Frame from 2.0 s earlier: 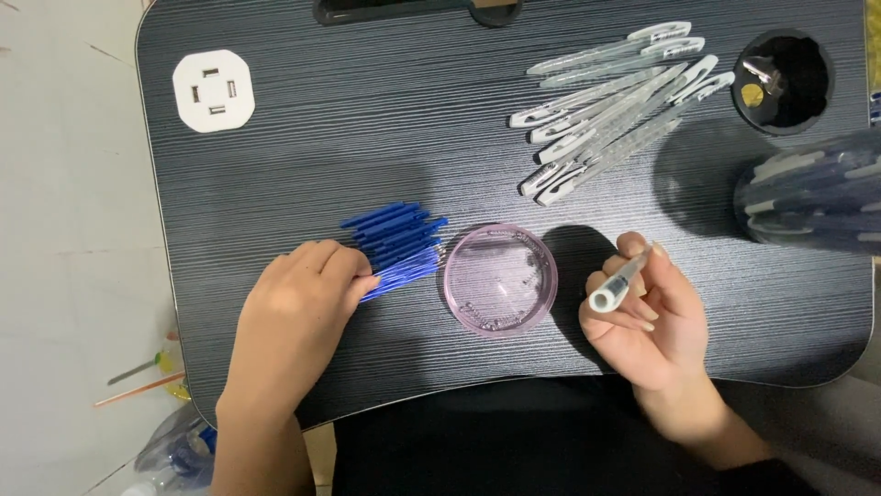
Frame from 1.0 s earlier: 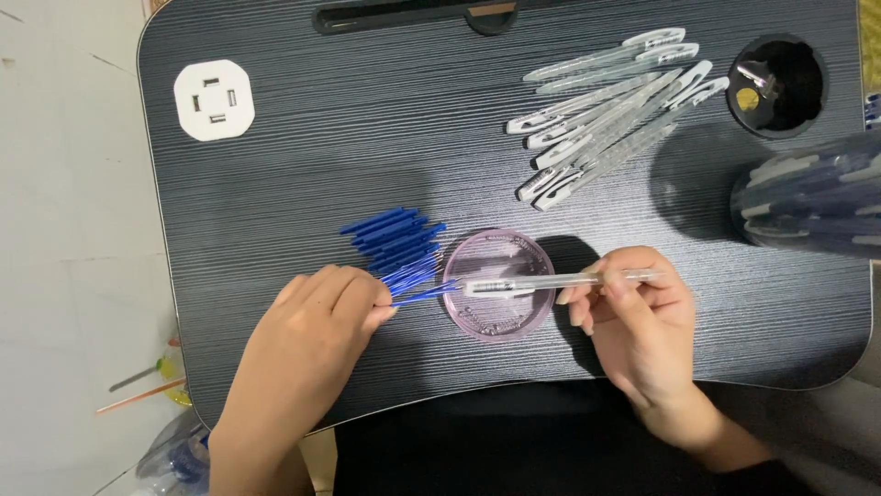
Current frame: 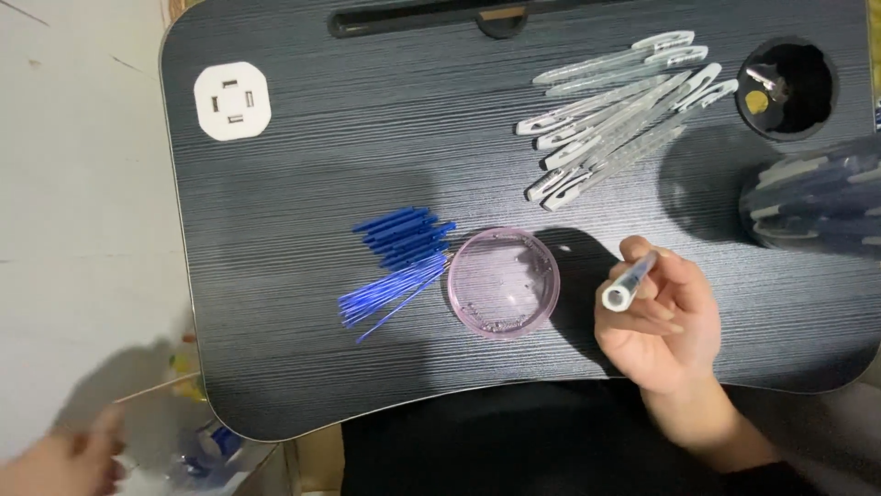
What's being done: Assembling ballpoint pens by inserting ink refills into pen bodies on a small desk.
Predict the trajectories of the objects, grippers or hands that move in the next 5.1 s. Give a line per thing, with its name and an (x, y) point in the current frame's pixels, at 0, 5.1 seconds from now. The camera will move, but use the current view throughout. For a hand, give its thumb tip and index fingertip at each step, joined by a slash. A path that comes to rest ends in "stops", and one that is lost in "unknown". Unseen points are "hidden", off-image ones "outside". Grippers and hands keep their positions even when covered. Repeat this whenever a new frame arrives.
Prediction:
clear pen body with white clip: (632, 278) (711, 247)
plastic drink cup with straw: (184, 366) (88, 308)
left hand: (114, 409)/(108, 460) (97, 363)/outside
right hand: (661, 255)/(649, 256) (682, 280)/(650, 273)

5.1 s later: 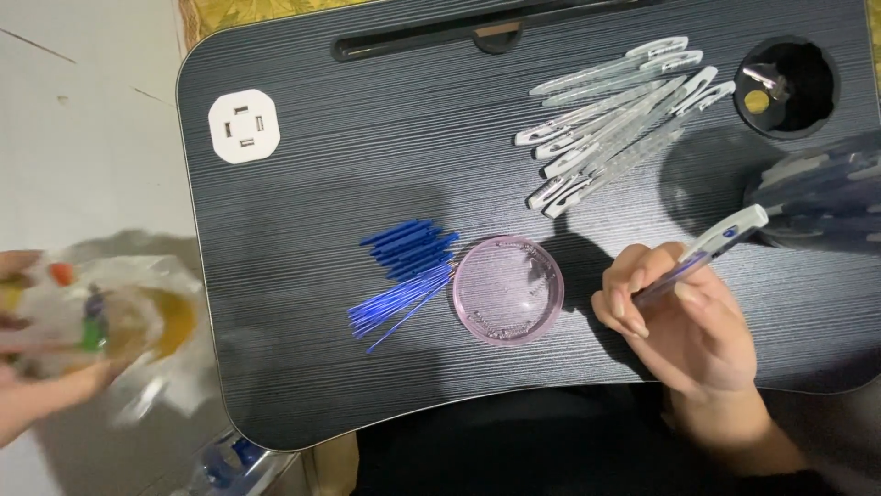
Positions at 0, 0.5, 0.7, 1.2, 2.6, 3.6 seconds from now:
clear pen body with white clip: (699, 256) (676, 253) (670, 252) (664, 271) (547, 290) (548, 314)
plastic drink cup with straw: (117, 328) hidden hidden hidden (194, 327) (194, 327)
blue plastic pen plunger: hidden hidden hidden hidden (476, 299) (485, 317)
left hand: (125, 379)/(33, 248) (209, 288)/(210, 290) (200, 290)/(192, 292) (278, 288)/(273, 273) (451, 324)/(460, 296) (463, 335)/(469, 315)
right hand: (674, 289)/(640, 283) (654, 277)/(621, 282) (649, 277)/(616, 282) (650, 291)/(606, 299) (543, 301)/(539, 266) (547, 328)/(532, 287)

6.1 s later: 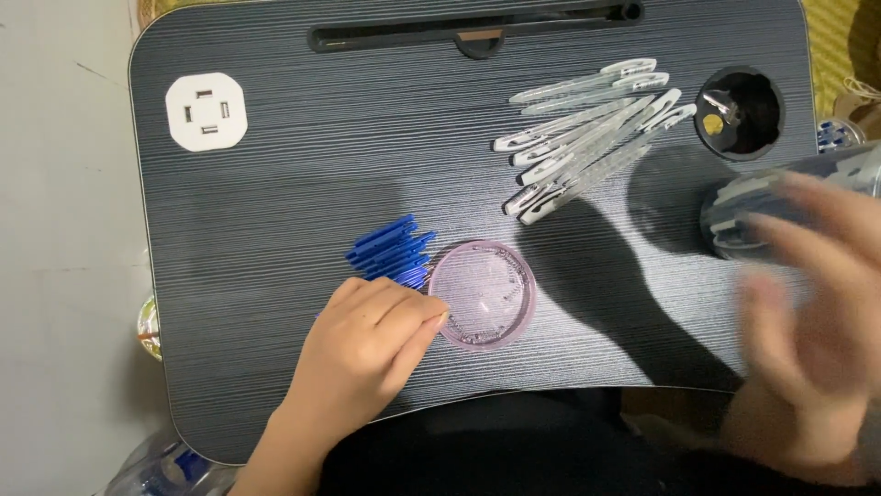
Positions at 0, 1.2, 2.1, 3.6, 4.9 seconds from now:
clear pen body with white clip: hidden (622, 324) (566, 326) (631, 322) (573, 308)
bunch of blue ink refills: (410, 277) (410, 277) (410, 277) (390, 301) (393, 296)
blue plastic pen plunger: hidden hidden hidden (344, 271) (403, 306)
left hand: (439, 318)/(439, 315) (482, 318)/(499, 304) (521, 340)/(520, 336) (362, 324)/(352, 308) (397, 363)/(409, 342)
right hand: (753, 264)/(758, 228) (637, 335)/(625, 311) (569, 334)/(550, 303) (586, 322)/(588, 301) (559, 306)/(553, 282)

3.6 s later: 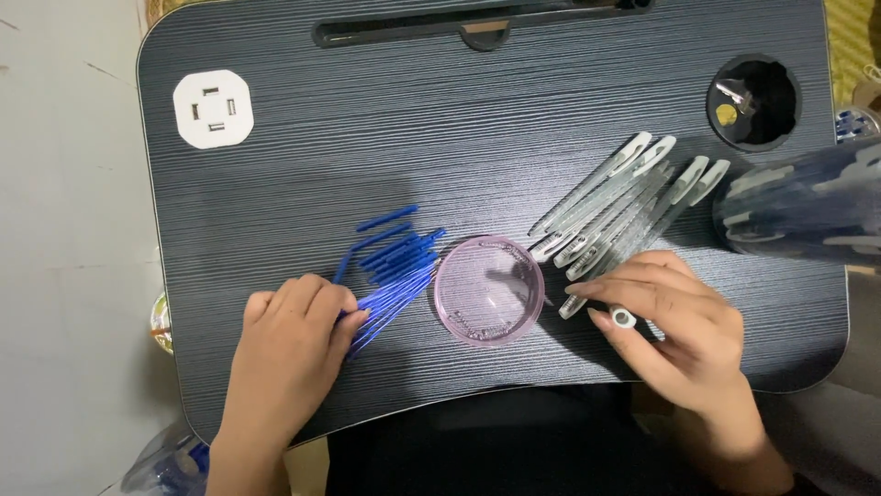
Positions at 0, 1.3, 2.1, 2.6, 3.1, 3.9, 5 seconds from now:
clear pen body with white clip: (633, 320) (575, 305) (565, 298) (561, 311) (566, 317) (549, 337) (518, 356)
thin blue ink refill: hidden (418, 406) (457, 337) (468, 350) hidden hidden hidden
blue plastic pen plunger: (343, 267) (402, 303) (434, 322) (449, 328) (440, 337) (482, 347) (496, 357)
left hand: (362, 321)/(351, 305) (397, 361)/(408, 339) (438, 358)/(416, 367) (448, 365)/(425, 371) (430, 360)/(445, 341) (465, 382)/(460, 356) (484, 367)/(464, 363)
right hand: (588, 319)/(589, 298) (560, 303)/(554, 278) (559, 291)/(548, 271) (540, 310)/(525, 291) (548, 324)/(538, 289) (539, 340)/(526, 307) (521, 339)/(506, 319)

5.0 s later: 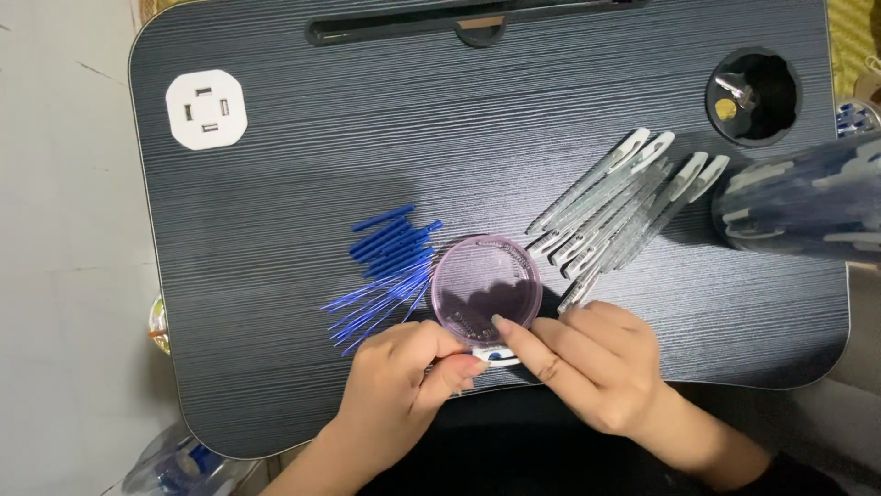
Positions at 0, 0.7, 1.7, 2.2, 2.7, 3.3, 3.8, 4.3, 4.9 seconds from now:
clear pen body with white clip: (596, 269) (596, 269) (596, 269) (596, 269) (596, 269) (596, 298) (606, 308) (618, 324) (572, 314)
left hand: (481, 367)/(461, 363) (460, 333)/(443, 375) (472, 387)/(465, 347) (471, 380)/(465, 346) (470, 376)/(465, 346) (475, 294)/(502, 260) (482, 296)/(515, 267) (486, 308)/(496, 290) (509, 340)/(505, 324)

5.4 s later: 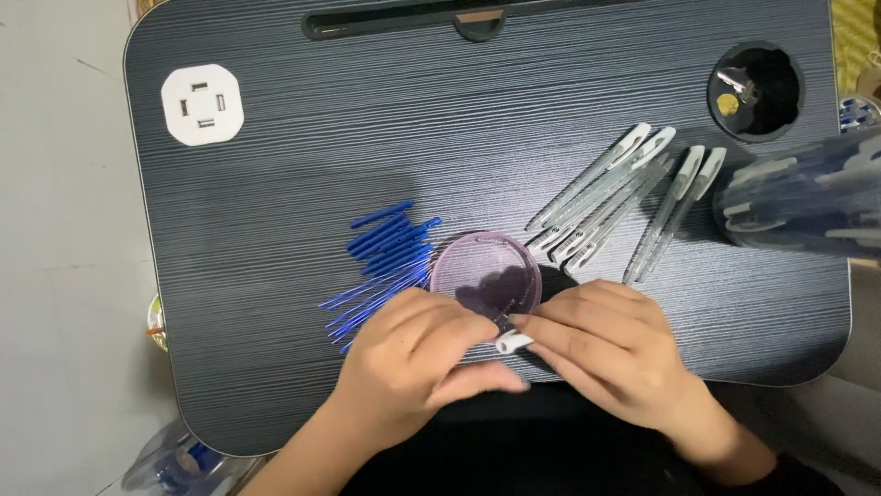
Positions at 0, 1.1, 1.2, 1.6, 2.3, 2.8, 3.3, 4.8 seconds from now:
clear pen body with white clip: (530, 338) (627, 318) (616, 321) (566, 292) (618, 317) (617, 307) (569, 287) (559, 322)
bunch of blue ink refills: (374, 295) (388, 262) (380, 263) stops
thin blue ink refill: hidden hidden (392, 286) (457, 329) hidden hidden hidden hidden
blue plastic pen plunger: hidden hidden hidden hidden hidden (397, 205) (491, 297) (499, 327)
left hand: (524, 379)/(486, 337) (349, 306)/(354, 279) (362, 327)/(375, 302) (414, 359)/(434, 323) (371, 220)/(367, 208) (389, 216)/(373, 212) (454, 332)/(470, 294) (474, 343)/(477, 326)
right hand: (525, 345)/(521, 319) (594, 316)/(607, 298) (589, 318)/(597, 299) (544, 297)/(542, 290) (583, 307)/(591, 286) (588, 302)/(598, 279) (549, 301)/(527, 270) (542, 337)/(542, 307)

